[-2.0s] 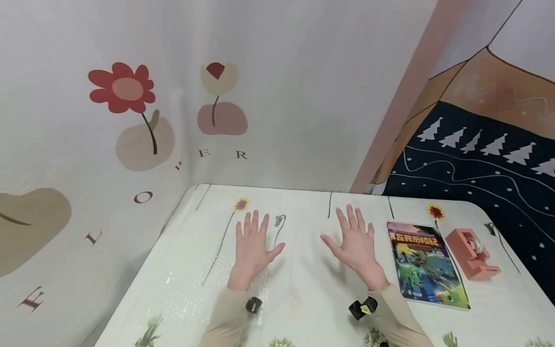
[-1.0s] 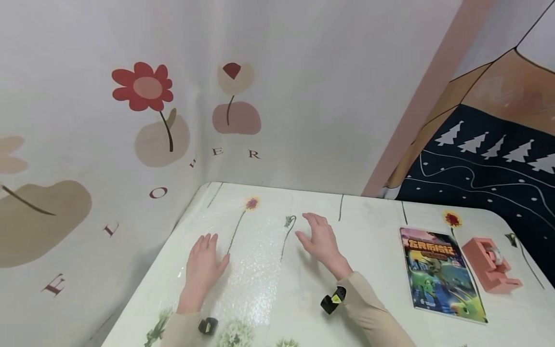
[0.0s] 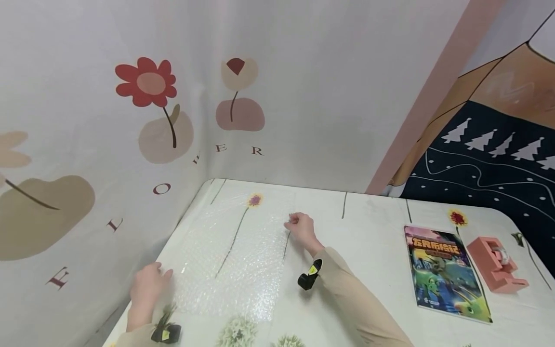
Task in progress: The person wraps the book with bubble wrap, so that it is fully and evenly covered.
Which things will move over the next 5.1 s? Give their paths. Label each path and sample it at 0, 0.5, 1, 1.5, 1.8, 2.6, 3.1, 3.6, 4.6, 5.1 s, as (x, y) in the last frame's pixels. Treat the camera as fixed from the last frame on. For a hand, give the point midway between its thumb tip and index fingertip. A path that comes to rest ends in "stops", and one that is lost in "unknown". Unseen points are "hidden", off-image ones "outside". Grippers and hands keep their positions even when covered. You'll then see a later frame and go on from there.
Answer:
clear bubble wrap sheet: (234, 253) (234, 253) (233, 253) (234, 251) (237, 249) (256, 248) (272, 250) (285, 253) (308, 260) (313, 262)
left hand: (155, 270) (154, 273) (152, 273) (151, 272) (153, 271) (172, 257) (187, 251) (201, 246) (226, 240) (233, 240)
right hand: (279, 220) (280, 220) (276, 216) (278, 209) (285, 208) (315, 217) (334, 225) (349, 236) (375, 258) (379, 264)

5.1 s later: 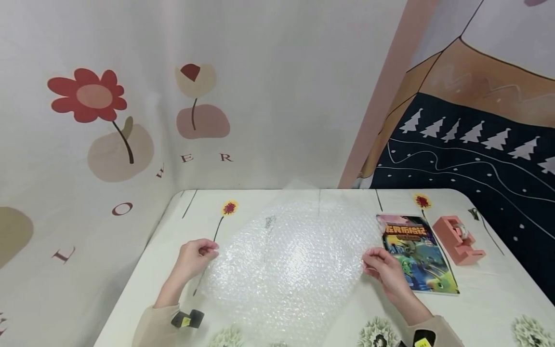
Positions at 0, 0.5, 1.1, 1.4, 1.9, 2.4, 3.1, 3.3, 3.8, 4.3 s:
clear bubble wrap sheet: (292, 264) (297, 268) (307, 270) (309, 271) (310, 269) (310, 264) stops
left hand: (207, 253) (215, 253) (229, 254) (233, 255) (234, 258) (234, 257) (274, 249) (290, 249) (328, 256) (369, 269)
right hand: (356, 256) (362, 262) (372, 264) (376, 263) (376, 268) (379, 267) (399, 260) (405, 260) (421, 267) (437, 269)

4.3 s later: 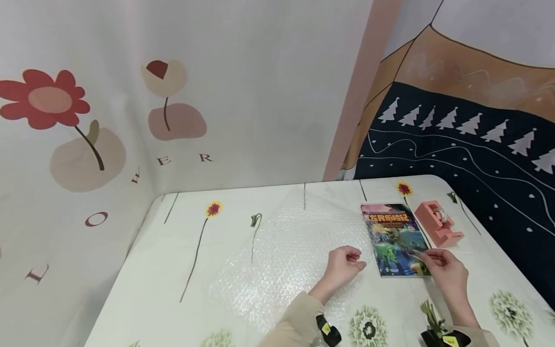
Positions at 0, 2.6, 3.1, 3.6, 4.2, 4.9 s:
colorful dinosaur book: (399, 239) (438, 246) (429, 241) (396, 229) (355, 224) (317, 230)
left hand: (356, 261) (396, 268) (387, 261) (358, 250) (318, 246) (282, 250)

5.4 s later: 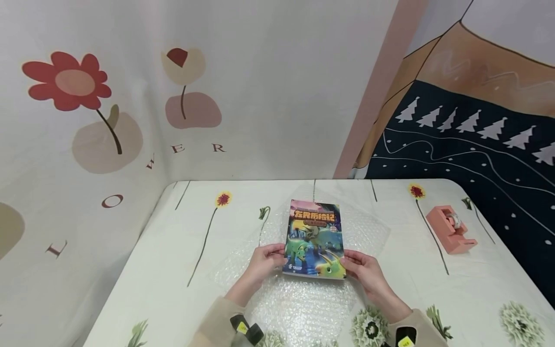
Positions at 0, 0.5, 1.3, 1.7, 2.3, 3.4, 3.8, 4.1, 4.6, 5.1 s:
left hand: (279, 256) (277, 263) (276, 267) (278, 260) (295, 239) (296, 246) (297, 247) (296, 247) (288, 245) (288, 259)
right hand: (335, 257) (333, 265) (331, 272) (332, 273) (307, 314) (298, 346) (300, 310) (308, 289) (314, 271) (314, 264)

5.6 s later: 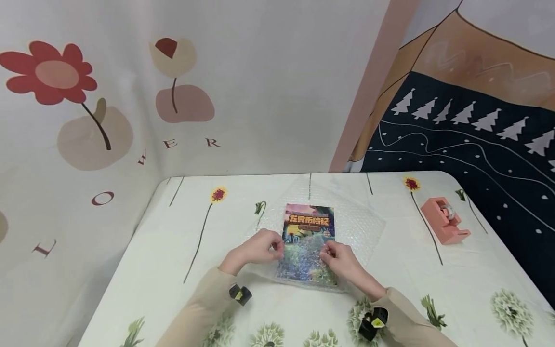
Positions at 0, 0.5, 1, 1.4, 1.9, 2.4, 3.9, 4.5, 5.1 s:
left hand: (274, 257) (276, 252) (295, 242) stops
right hand: (314, 257) (318, 259) (316, 259) (316, 259) (315, 228) (315, 190) (306, 197) (305, 222) (305, 226)

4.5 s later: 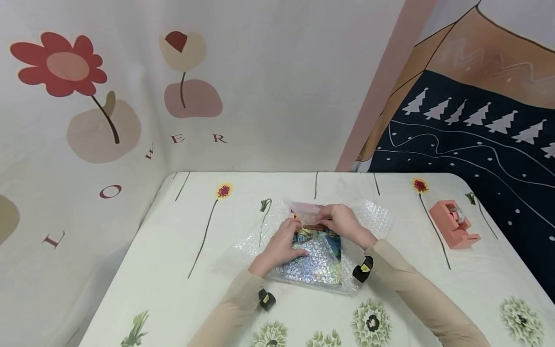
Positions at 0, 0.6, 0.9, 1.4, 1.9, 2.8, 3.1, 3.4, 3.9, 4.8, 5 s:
right hand: (311, 221) (311, 225) (307, 231) (309, 234) (311, 230) (374, 220) (362, 218) (343, 209) (321, 203) (302, 209) (303, 210)

